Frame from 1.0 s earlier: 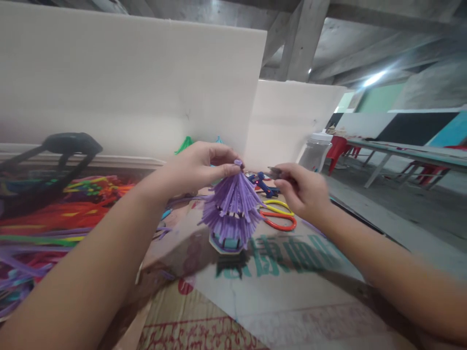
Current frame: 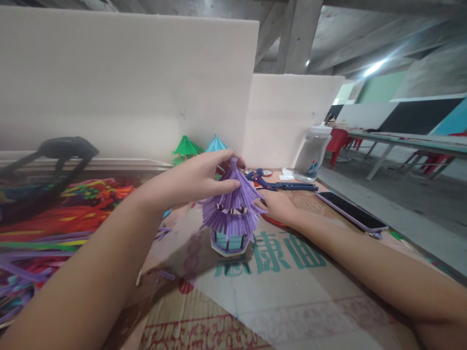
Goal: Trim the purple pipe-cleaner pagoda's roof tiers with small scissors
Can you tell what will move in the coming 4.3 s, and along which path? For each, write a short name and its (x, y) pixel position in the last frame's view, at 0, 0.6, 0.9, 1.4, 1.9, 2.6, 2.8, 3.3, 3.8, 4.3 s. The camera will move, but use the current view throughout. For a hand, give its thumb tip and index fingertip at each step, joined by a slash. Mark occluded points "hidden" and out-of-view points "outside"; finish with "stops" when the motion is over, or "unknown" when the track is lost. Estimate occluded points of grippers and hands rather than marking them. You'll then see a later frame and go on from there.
purple pipe-cleaner pagoda: (231, 211) (232, 211) (233, 212) (234, 213) (233, 214) (256, 181) (270, 182) (284, 186) (284, 191) (285, 194)
left hand: (238, 183)/(244, 171) (234, 182)/(248, 165) (237, 185)/(250, 167) (235, 184)/(249, 160) (235, 184)/(247, 165) (237, 137)/(239, 140) (250, 132)/(247, 138) (259, 141)/(260, 146) (264, 144)/(262, 150) (264, 142)/(264, 149)

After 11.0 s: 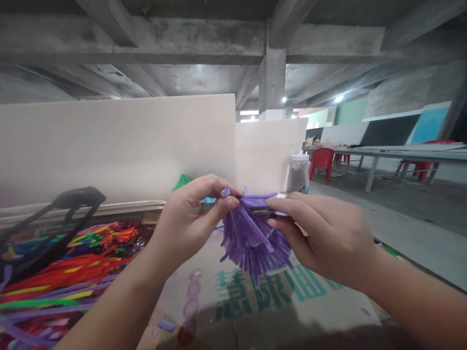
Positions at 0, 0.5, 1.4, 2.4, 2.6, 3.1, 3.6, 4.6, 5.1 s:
purple pipe-cleaner pagoda: (254, 233) (254, 234) (248, 244) (234, 240) (234, 240) (238, 243) (241, 245) stops
small dark scissors: (266, 212) (266, 213) (260, 214) (256, 196) hidden hidden hidden hidden (270, 179)
left hand: (236, 197)/(241, 199) (239, 200)/(242, 201) (239, 201)/(244, 205) (235, 201)/(236, 208) (234, 201)/(235, 207) (234, 215)/(239, 207) (235, 221)/(241, 213) (239, 222)/(240, 213) (238, 210)/(241, 214)
right hand: (277, 219)/(271, 209) (275, 221)/(271, 214) (269, 222)/(261, 207) (258, 202)/(253, 194) (254, 220)/(253, 212) (257, 229)/(257, 220) (256, 230)/(256, 221) (255, 227)/(256, 219) (272, 181)/(263, 179)

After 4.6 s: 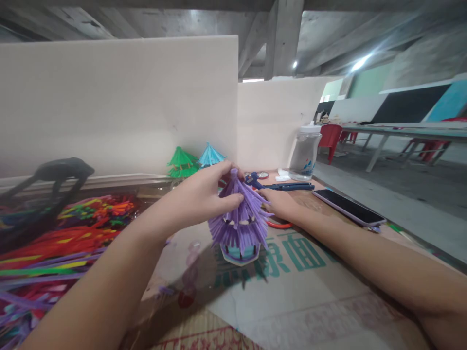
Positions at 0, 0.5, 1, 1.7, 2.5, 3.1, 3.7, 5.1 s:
purple pipe-cleaner pagoda: (239, 221) (239, 222) (229, 229) stops
small dark scissors: hidden (279, 147) (258, 203) (261, 196) (261, 198) (262, 199) (262, 200) (260, 196)
left hand: (241, 196)/(241, 186) (240, 182)/(243, 187) (240, 180)/(242, 191) (245, 181)/(248, 185) stops
right hand: (256, 203)/(257, 195) (281, 150)/(270, 148) (266, 203)/(261, 197) (270, 198)/(259, 186) (271, 196)/(264, 190) (272, 199)/(262, 189) (274, 199)/(264, 193) (277, 194)/(263, 187)

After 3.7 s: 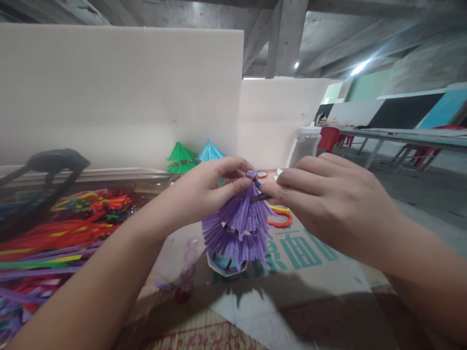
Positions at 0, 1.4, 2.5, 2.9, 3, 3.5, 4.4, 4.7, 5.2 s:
purple pipe-cleaner pagoda: (234, 227) (234, 227) (235, 227) (234, 227) (234, 227) (235, 226) (234, 234) stops
left hand: (250, 182)/(255, 184) (249, 181)/(252, 186) (251, 182)/(253, 187) (249, 182)/(251, 186) (249, 182)/(252, 186) (250, 182)/(253, 186) (247, 181)/(242, 189) stops

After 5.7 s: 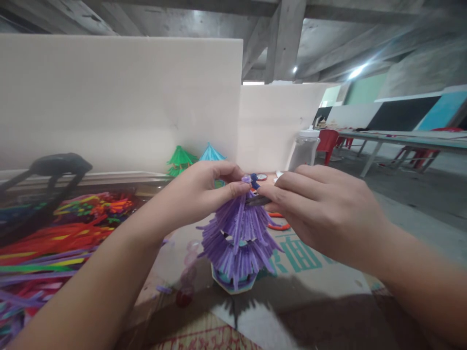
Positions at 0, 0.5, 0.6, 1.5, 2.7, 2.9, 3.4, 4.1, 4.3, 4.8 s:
purple pipe-cleaner pagoda: (237, 237) (238, 237) (238, 237) (239, 237) (230, 235) (231, 232) (233, 229) (223, 224) (218, 224) (221, 236)
small dark scissors: (260, 200) (262, 198) (262, 198) (263, 200) (269, 200) (269, 197) (264, 189) (278, 201) (279, 192) (282, 211)
left hand: (250, 187)/(243, 195) (250, 187)/(243, 195) (249, 187)/(243, 194) (249, 188)/(244, 195) (252, 184)/(254, 193) (253, 190)/(264, 192) (224, 169)/(228, 166) (204, 253)/(190, 210) (198, 249)/(185, 210) (197, 255)/(190, 217)
right hand: (274, 201)/(261, 193) (276, 199)/(263, 191) (276, 198)/(262, 191) (276, 200)/(262, 192) (278, 201)/(265, 188) (266, 206)/(261, 180) (261, 203)/(259, 183) (264, 209)/(267, 195) (277, 203)/(273, 191) (288, 213)/(276, 205)

